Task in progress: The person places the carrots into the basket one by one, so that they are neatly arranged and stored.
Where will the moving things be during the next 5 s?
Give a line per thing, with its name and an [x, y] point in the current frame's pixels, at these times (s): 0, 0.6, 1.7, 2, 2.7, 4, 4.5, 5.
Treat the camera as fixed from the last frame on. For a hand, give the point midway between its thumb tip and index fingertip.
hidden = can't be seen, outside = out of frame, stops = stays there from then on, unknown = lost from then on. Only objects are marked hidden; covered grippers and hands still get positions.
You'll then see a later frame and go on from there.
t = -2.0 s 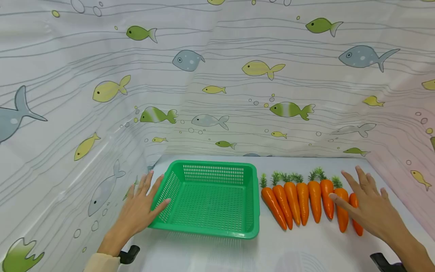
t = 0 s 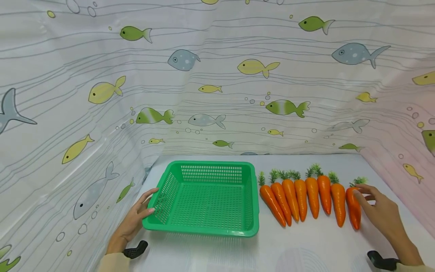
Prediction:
orange toy carrot: [354, 208] [354, 208] [353, 207] [355, 209] [357, 198] [308, 187] [284, 182] [260, 183]
right hand: [354, 191] [357, 195] [348, 192] [350, 193] [357, 182] [305, 167] [281, 163] [256, 167]

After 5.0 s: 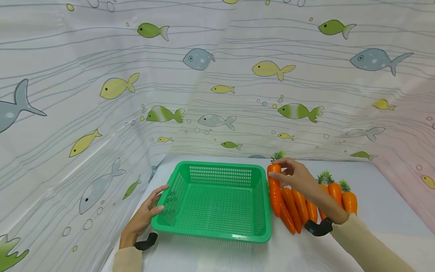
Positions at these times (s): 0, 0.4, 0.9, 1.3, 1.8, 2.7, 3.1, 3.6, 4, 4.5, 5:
orange toy carrot: [275, 189] [255, 190] [229, 193] [213, 196] [199, 200] [192, 205] [188, 205] stops
right hand: [268, 171] [248, 172] [220, 176] [204, 180] [190, 185] [185, 193] [184, 193] [184, 191] [196, 177] [238, 166] [286, 164]

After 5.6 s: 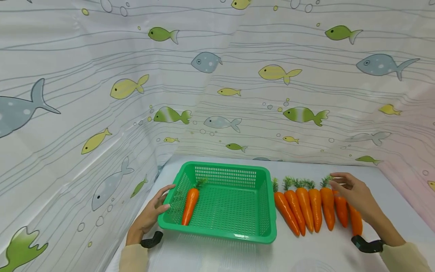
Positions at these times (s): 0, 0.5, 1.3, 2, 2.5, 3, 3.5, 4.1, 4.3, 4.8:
orange toy carrot: [356, 220] [356, 220] [356, 220] [357, 218] [359, 216] [362, 211] [354, 200] [338, 193] [332, 192] [321, 188]
right hand: [328, 179] [346, 191] [352, 200] [350, 201] [355, 198] [362, 194] [355, 183] [336, 174] [330, 173] [317, 168]

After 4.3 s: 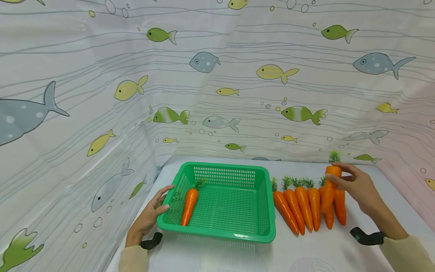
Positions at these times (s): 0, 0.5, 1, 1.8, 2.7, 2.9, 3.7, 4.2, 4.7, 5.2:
orange toy carrot: [330, 189] [318, 185] [302, 184] [283, 183] [256, 184] [246, 188] [216, 192] [206, 199] [200, 205] [199, 207]
right hand: [329, 171] [316, 166] [300, 165] [278, 165] [249, 167] [238, 171] [207, 177] [197, 186] [192, 193] [194, 196]

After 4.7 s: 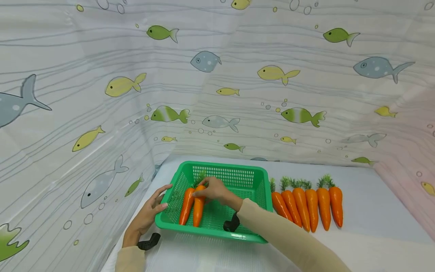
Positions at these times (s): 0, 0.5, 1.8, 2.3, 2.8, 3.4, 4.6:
right hand: [191, 193] [193, 195] [233, 177] [281, 172] [317, 183] [332, 191] [332, 190]

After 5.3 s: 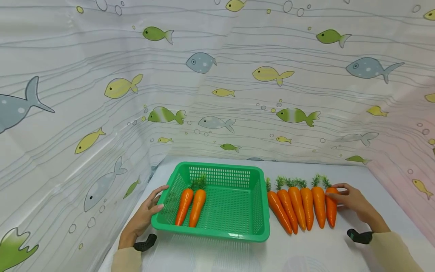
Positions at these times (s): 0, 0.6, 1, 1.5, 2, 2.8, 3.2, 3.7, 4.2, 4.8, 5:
orange toy carrot: [332, 206] [336, 204] [339, 199] [334, 193] [322, 190] [304, 187] [295, 187] [281, 186] [267, 185] [251, 189] [246, 190]
right hand: [328, 191] [336, 190] [340, 186] [334, 178] [322, 175] [303, 170] [291, 170] [277, 170] [263, 170] [245, 172] [240, 173]

